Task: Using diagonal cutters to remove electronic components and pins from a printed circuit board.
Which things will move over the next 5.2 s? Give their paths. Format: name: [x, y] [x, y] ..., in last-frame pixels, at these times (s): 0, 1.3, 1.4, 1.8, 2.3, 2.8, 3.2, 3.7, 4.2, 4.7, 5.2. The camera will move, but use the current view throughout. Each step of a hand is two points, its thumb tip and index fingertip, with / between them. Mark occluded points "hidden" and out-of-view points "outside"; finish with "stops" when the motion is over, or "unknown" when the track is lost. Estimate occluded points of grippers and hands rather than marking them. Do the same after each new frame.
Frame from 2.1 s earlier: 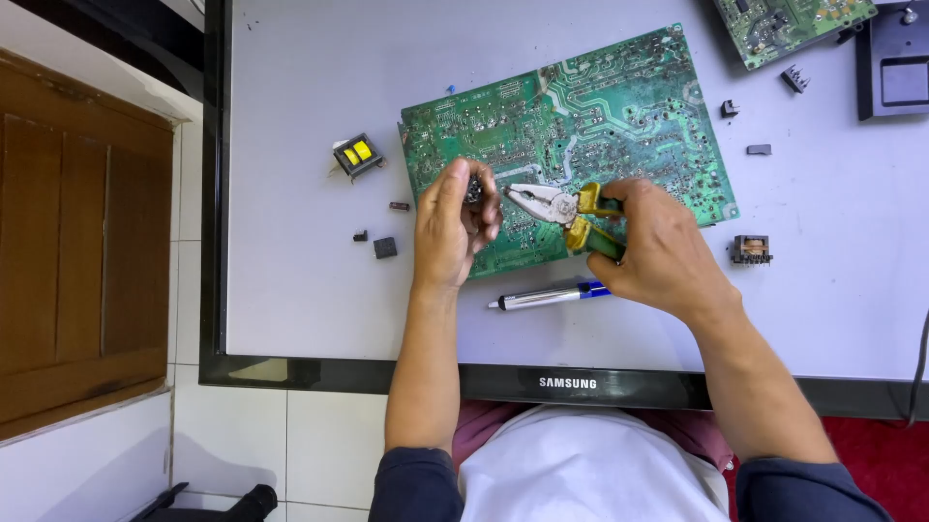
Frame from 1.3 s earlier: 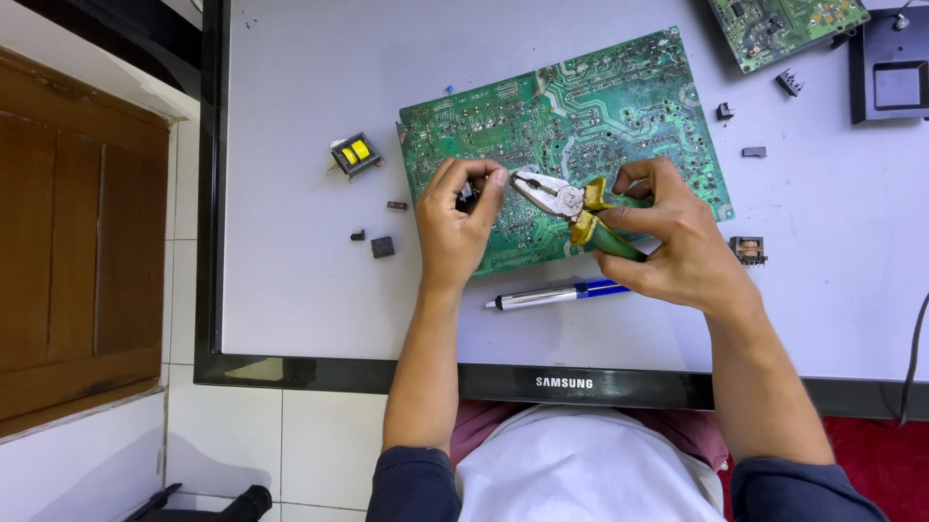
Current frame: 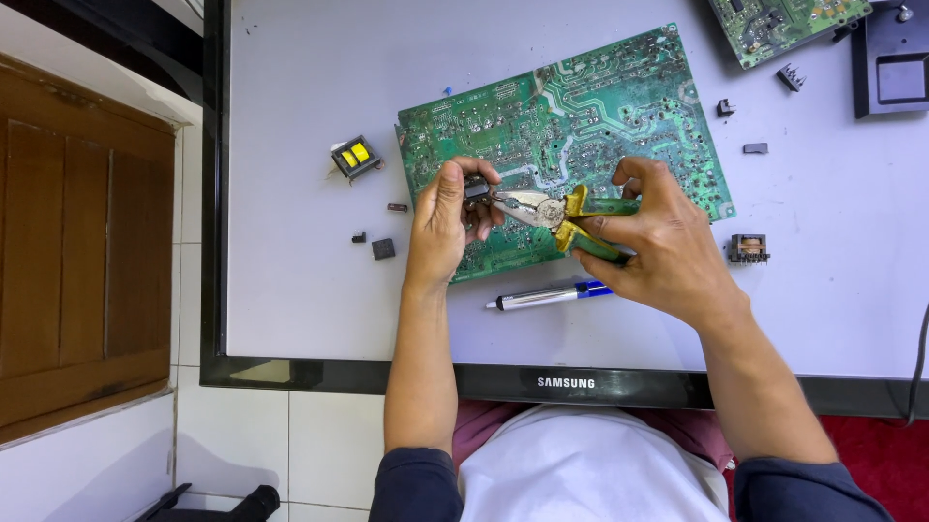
pliers with green and yellow handles: [569, 220] [577, 222] [569, 224] [570, 219] [570, 213] [575, 212] [575, 216] [577, 214] [568, 238] [571, 269] [565, 275]
small black coil component with pins: [476, 190] [460, 192] [458, 189] [471, 177] [471, 162] [488, 165] [486, 169] [490, 170] [495, 184] [493, 206] [496, 208]
left hand: [447, 165]/[499, 178] [432, 157]/[470, 173] [428, 155]/[466, 168] [456, 171]/[486, 134] [462, 171]/[462, 130] [493, 177]/[478, 148] [489, 178]/[480, 150] [500, 183]/[488, 150] [492, 193]/[494, 159] [478, 199]/[515, 180] [480, 191]/[507, 189]
right hand: [581, 248]/[585, 231] [583, 265]/[597, 243] [577, 265]/[589, 247] [575, 256]/[573, 233] [567, 256]/[581, 229] [574, 235]/[598, 231] [576, 232]/[606, 235] [583, 234]/[617, 244] [567, 268]/[574, 204] [568, 303]/[553, 263] [567, 312]/[538, 274]

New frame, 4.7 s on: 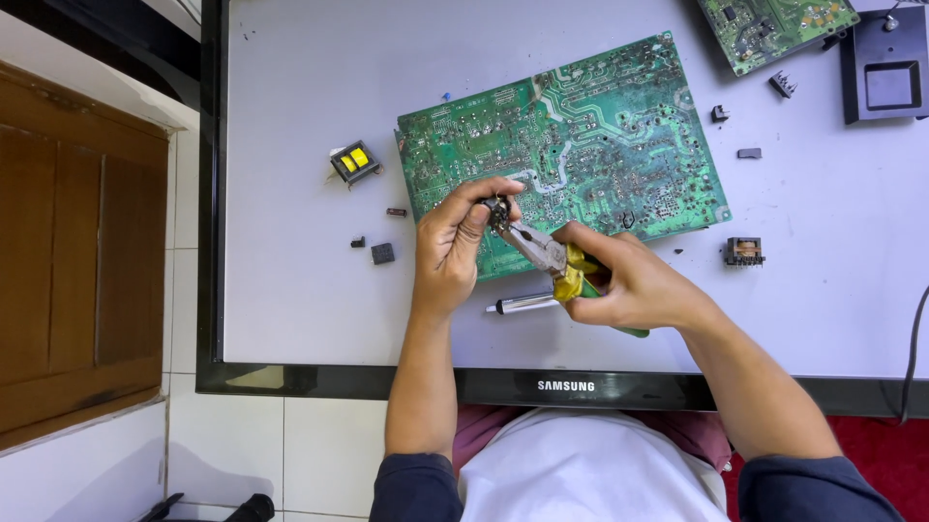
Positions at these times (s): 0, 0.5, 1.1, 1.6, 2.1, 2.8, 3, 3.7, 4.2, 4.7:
pliers with green and yellow handles: [572, 273] [567, 279] [575, 244] [574, 231] [577, 237] [553, 243] [551, 252] [560, 267] [572, 272] [591, 251]
small black coil component with pins: [496, 210] [498, 212] [471, 178] [483, 186] [481, 196] [461, 214] [483, 210] [501, 221] [501, 222] [495, 212]
left hand: [482, 204]/[518, 185] [482, 195]/[508, 193] [461, 174]/[478, 160] [465, 174]/[474, 143] [455, 170]/[492, 169] [488, 181]/[492, 188] [478, 182]/[493, 198] [483, 208]/[505, 214] [480, 208]/[503, 214] [461, 179]/[508, 200]
right hand: [570, 306]/[554, 267] [569, 315]/[539, 278] [571, 275]/[560, 204] [576, 260]/[563, 209] [554, 274]/[556, 211] [558, 259]/[553, 208] [561, 264]/[546, 220] [550, 300]/[545, 228] [562, 305]/[553, 256] [584, 293]/[547, 229]

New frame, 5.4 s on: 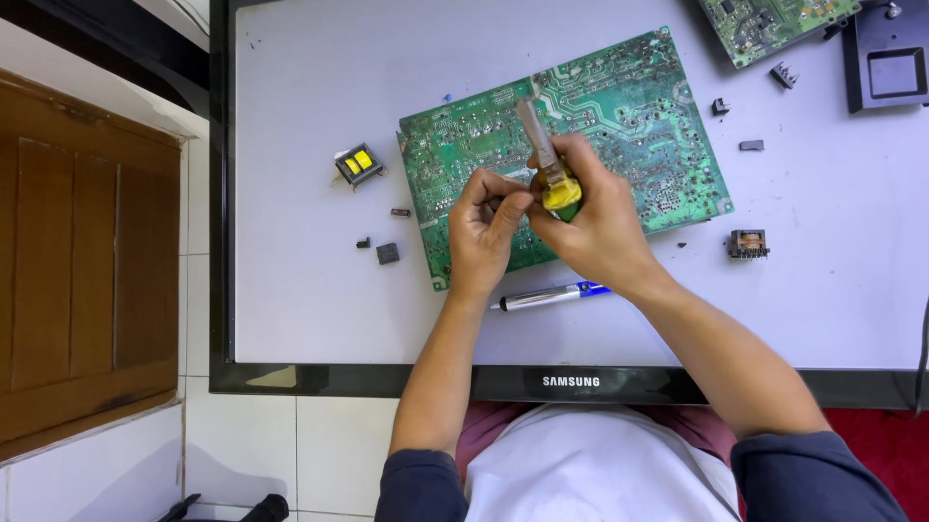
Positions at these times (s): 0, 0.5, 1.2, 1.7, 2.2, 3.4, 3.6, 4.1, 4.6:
pliers with green and yellow handles: [557, 186] [587, 159] [582, 245] [569, 265] [589, 261] [590, 231] [593, 215] [585, 224] [614, 260]
small black coil component with pins: [501, 203] [536, 204] [509, 182] [504, 199] [513, 207] [513, 195] [509, 180] [509, 177] [500, 175]
left hand: [526, 190]/[521, 190] [528, 204]/[538, 189] [483, 177]/[517, 159] [466, 178]/[521, 191] [481, 181]/[525, 196] [485, 168]/[522, 182] [488, 171]/[514, 158] [493, 180]/[502, 162] [489, 177]/[491, 148]
right hand: [529, 201]/[533, 160] [554, 199]/[548, 146] [571, 259]/[569, 182] [566, 297]/[558, 242] [585, 288]/[575, 227] [587, 265]/[577, 211] [590, 254]/[581, 186] [592, 271]/[575, 194] [599, 273]/[596, 199]

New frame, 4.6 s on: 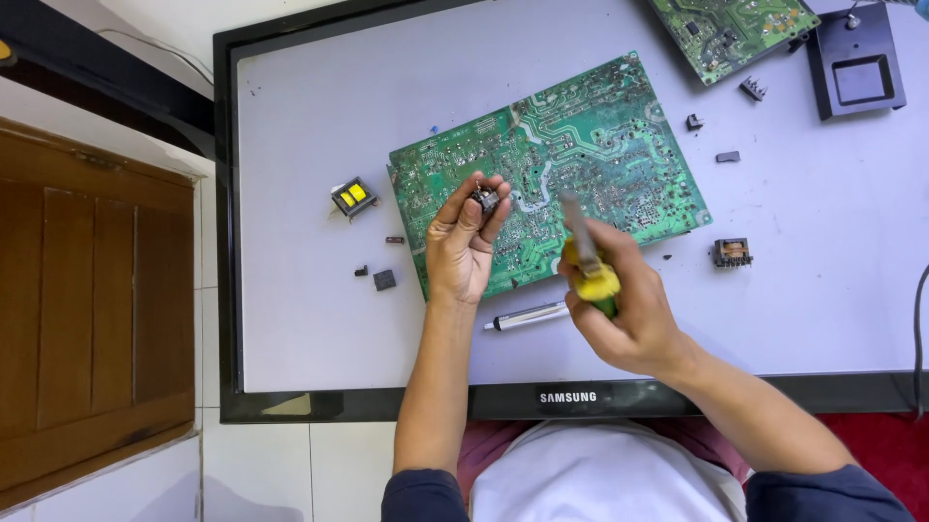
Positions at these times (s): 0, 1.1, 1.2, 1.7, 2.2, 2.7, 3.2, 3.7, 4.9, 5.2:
pliers with green and yellow handles: [594, 277] [581, 271] [547, 260] [550, 256] [581, 270] [566, 268] [545, 258] [563, 246] [567, 206] [565, 226]
small black coil component with pins: [486, 200] [500, 200] [499, 199] [493, 197] [492, 199] [499, 203] [493, 202] [499, 207] [517, 219] [502, 213]
left hand: [475, 203]/[476, 175] [488, 198]/[495, 179] [489, 196]/[497, 180] [478, 194]/[488, 179] [478, 196]/[488, 181] [483, 198]/[495, 183] [482, 199]/[492, 183] [483, 198]/[500, 186] [507, 214]/[512, 207] [482, 207]/[499, 199]
right hand: [582, 290]/[571, 220] [568, 288]/[559, 225] [550, 290]/[533, 236] [555, 291]/[537, 228] [571, 286]/[563, 215] [563, 291]/[549, 232] [559, 300]/[534, 245] [559, 278]/[549, 216] [553, 228]/[542, 173] [580, 252]/[546, 183]

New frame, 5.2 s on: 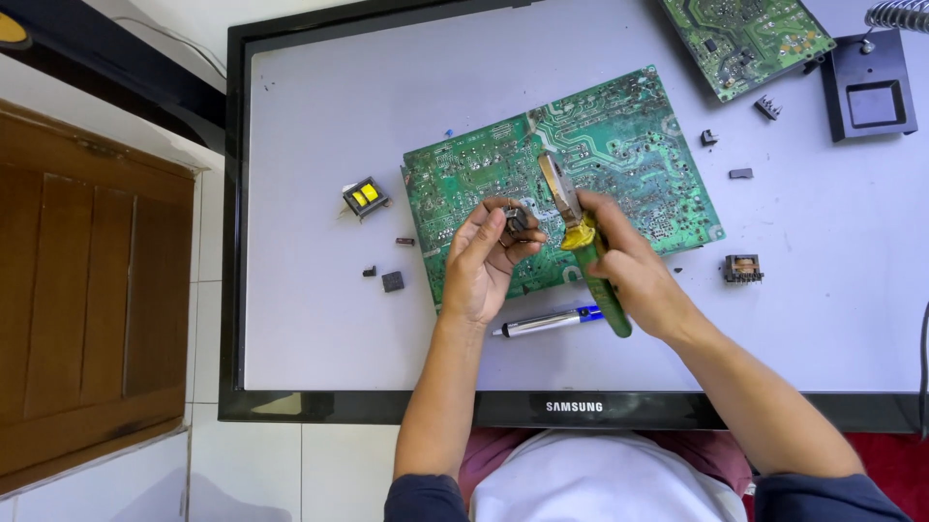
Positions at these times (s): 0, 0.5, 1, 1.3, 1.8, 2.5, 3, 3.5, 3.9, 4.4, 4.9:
pliers with green and yellow handles: [581, 235] [576, 250] [568, 276] [565, 282] [563, 280] [533, 283] [521, 265] [544, 251] [554, 245] [562, 246] [562, 243]
small black coil component with pins: [517, 219] [498, 208] [504, 208] [505, 216] [508, 212] [486, 208] [453, 207] [470, 204] [475, 206] stops
left hand: [498, 212]/[515, 205] [480, 207]/[489, 196] [500, 212]/[491, 198] [511, 220]/[506, 207] [537, 243]/[502, 199] [485, 213]/[486, 198] [449, 215]/[454, 196] [450, 204]/[455, 194] [459, 204]/[457, 196] [463, 206]/[461, 199] [469, 207]/[465, 201]
right hand: [596, 262]/[563, 192] [560, 290]/[566, 226] [562, 309]/[562, 250] [569, 298]/[555, 253] [577, 293]/[564, 246] [537, 298]/[552, 287] [536, 338]/[541, 323] [581, 307]/[578, 293] [606, 293]/[609, 281] [617, 294]/[599, 273] [615, 290]/[597, 268]

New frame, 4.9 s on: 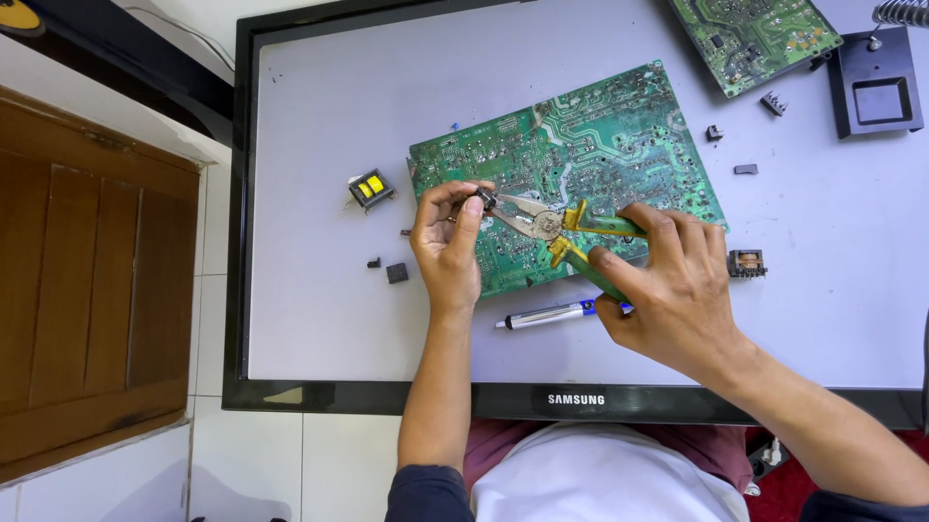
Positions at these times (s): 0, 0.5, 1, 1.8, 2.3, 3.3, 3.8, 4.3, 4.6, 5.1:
pliers with green and yellow handles: [566, 235] [572, 233] [564, 237] [602, 235] [594, 238] [581, 249] [578, 248] [591, 268] [617, 288] [621, 300]
small black coil component with pins: [485, 200] [491, 205] [483, 213] [484, 221] [485, 216] [503, 227] [495, 226] [492, 236] [494, 244] [498, 259]
left hand: [475, 197]/[471, 191] [486, 196]/[477, 201] [466, 201]/[488, 234] [469, 191]/[494, 241] [468, 189]/[497, 231] [490, 207]/[510, 232] [478, 197]/[503, 242] [485, 206]/[502, 247] [558, 250]/[566, 253] [546, 271]/[548, 257]
right hand: [619, 282]/[601, 259] [608, 252]/[614, 207] [606, 253]/[608, 213] [628, 285]/[616, 258] [616, 266]/[627, 259] [617, 288]/[635, 260] [605, 299]/[627, 270] [620, 314]/[607, 299] [652, 332]/[641, 316] [646, 344]/[610, 330]

